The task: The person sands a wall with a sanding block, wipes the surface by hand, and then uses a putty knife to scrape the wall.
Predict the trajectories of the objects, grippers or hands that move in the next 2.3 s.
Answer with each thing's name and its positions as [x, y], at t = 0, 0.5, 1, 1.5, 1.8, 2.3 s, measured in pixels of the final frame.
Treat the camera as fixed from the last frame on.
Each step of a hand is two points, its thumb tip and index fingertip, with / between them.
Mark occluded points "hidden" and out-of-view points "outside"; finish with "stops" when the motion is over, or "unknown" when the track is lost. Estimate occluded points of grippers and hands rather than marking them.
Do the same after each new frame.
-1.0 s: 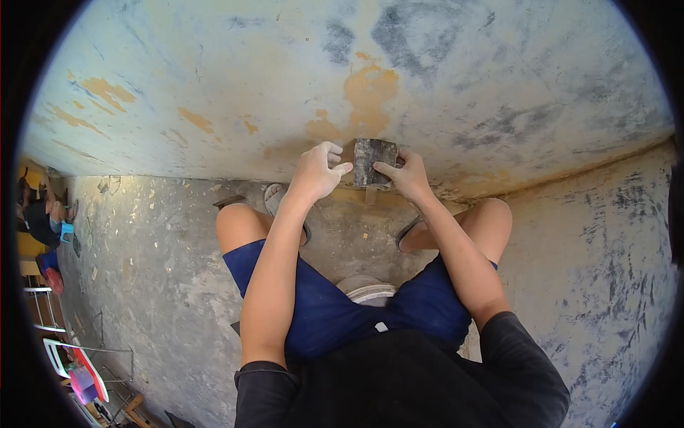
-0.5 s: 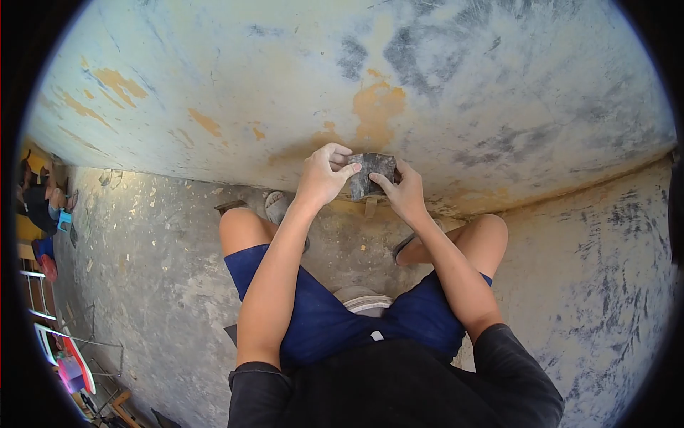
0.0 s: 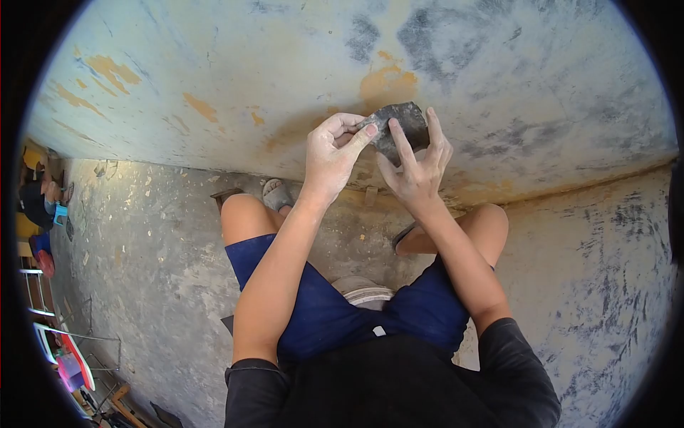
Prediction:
worn dark gray sandpaper block: [398, 128] [403, 71] [389, 55] [407, 64] [397, 57] [429, 70]
left hand: [372, 127]/[370, 123] [358, 90]/[316, 73] [365, 98]/[258, 82] [371, 103]/[262, 83] stops
right hand: [382, 153]/[390, 122] [415, 87]/[395, 63] [394, 81]/[373, 52] [407, 93]/[393, 61] [394, 88]/[382, 57] [426, 96]/[414, 67]

